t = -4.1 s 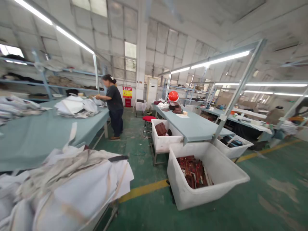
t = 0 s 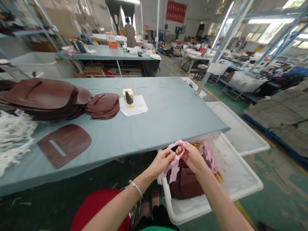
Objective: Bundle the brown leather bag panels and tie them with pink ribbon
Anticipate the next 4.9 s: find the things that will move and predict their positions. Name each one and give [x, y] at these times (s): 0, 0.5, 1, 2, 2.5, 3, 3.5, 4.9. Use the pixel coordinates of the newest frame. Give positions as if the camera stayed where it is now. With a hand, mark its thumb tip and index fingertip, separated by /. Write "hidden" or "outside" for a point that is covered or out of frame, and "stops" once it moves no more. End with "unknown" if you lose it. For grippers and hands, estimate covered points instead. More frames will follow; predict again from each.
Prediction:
pink ribbon: [172, 162] [183, 147] [174, 132] [139, 102] [137, 89] [138, 98] [133, 103] [168, 101]
left hand: [178, 154]/[176, 159] [177, 140]/[177, 145] [172, 130]/[172, 134] [142, 98]/[142, 105] [133, 92]/[135, 98] [130, 93]/[131, 98] [122, 106]/[121, 105] [123, 107]/[123, 108]
right hand: [182, 143]/[181, 147] [185, 153]/[182, 158] [181, 149]/[176, 154] [155, 103]/[156, 107] [152, 99]/[151, 101] [140, 105]/[141, 109] [140, 111]/[141, 116] unknown

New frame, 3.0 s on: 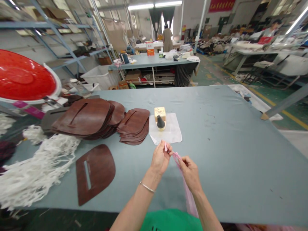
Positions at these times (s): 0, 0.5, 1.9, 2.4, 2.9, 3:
pink ribbon: [185, 180] [170, 167] [227, 154] [137, 139] stops
single brown leather panel: [95, 172] [95, 172] [95, 172] [95, 172] [101, 169] [103, 170]
left hand: [165, 140]/[166, 147] [152, 143]/[150, 145] [153, 140]/[152, 143] [134, 161]/[133, 164] [86, 170]/[86, 170] [83, 166]/[88, 167]
right hand: [179, 158]/[179, 164] [177, 170]/[177, 177] unknown

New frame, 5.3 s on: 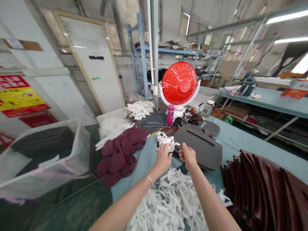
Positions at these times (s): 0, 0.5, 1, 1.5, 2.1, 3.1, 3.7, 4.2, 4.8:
white tape strip: [176, 145] [182, 158] [190, 166] [206, 165] [252, 213] hidden hidden hidden hidden
small clump of white strips: [166, 141] [169, 147] [170, 152] [171, 159] [177, 163] hidden hidden hidden hidden
left hand: [171, 154]/[172, 146] [163, 145]/[165, 144] unknown
right hand: [182, 142]/[181, 148] [196, 171]/[195, 175] [205, 175]/[202, 180] [224, 180]/[221, 186] [240, 217]/[237, 223] unknown

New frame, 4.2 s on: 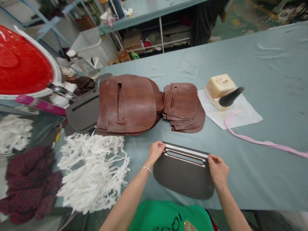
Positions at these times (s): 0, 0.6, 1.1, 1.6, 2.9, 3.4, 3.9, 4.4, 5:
white tape strip: [186, 151] [190, 151] [190, 151] [192, 160] stops
left hand: [165, 144]/[165, 147] [167, 144]/[165, 147] [167, 144]/[165, 147] [172, 152]/[173, 147] [171, 154]/[171, 147] [170, 155]/[173, 148] [168, 157]/[175, 149] [169, 155]/[172, 146] [172, 157]/[175, 148]
right hand: [209, 157]/[210, 157] [211, 156]/[214, 156] [211, 157]/[213, 157] [192, 158]/[186, 151] [173, 151]/[170, 146] [183, 153]/[183, 150] [179, 147]/[179, 148] [178, 151]/[176, 150] [183, 156]/[179, 151]

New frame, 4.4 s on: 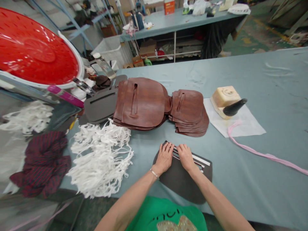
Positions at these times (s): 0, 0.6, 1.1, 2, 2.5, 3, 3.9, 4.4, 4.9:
single brown leather panel: [182, 175] [182, 175] [182, 175] [182, 175] [182, 175] [182, 174] [196, 104] [192, 114] [193, 114]
short stack of brown leather panels: [189, 112] [189, 112] [189, 112] [189, 112] [189, 112] [189, 112] [192, 116] [191, 122] [191, 123]
left hand: [171, 154]/[174, 146] [173, 155]/[177, 148] [172, 157]/[180, 150] [175, 158]/[179, 150] [180, 161]/[180, 149] [176, 153]/[176, 151] unknown
right hand: [179, 151]/[178, 150] [183, 156]/[181, 151] [201, 167]/[197, 161] [209, 174]/[204, 167] [208, 174]/[204, 167] [208, 172]/[205, 171] [188, 104]/[192, 104] [195, 116]/[199, 111] [197, 116]/[205, 112]

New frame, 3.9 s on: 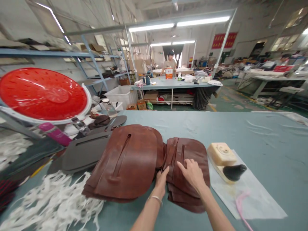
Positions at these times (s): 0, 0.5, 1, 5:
single brown leather panel: [192, 162] [188, 171] [189, 173] hidden
tall stack of brown leather panels: [124, 162] [124, 162] [124, 162] [143, 167]
short stack of brown leather panels: [188, 175] [188, 182] [188, 183] [173, 163]
right hand: [182, 163]/[187, 163] [192, 177]/[195, 171] [193, 178]/[202, 173] unknown

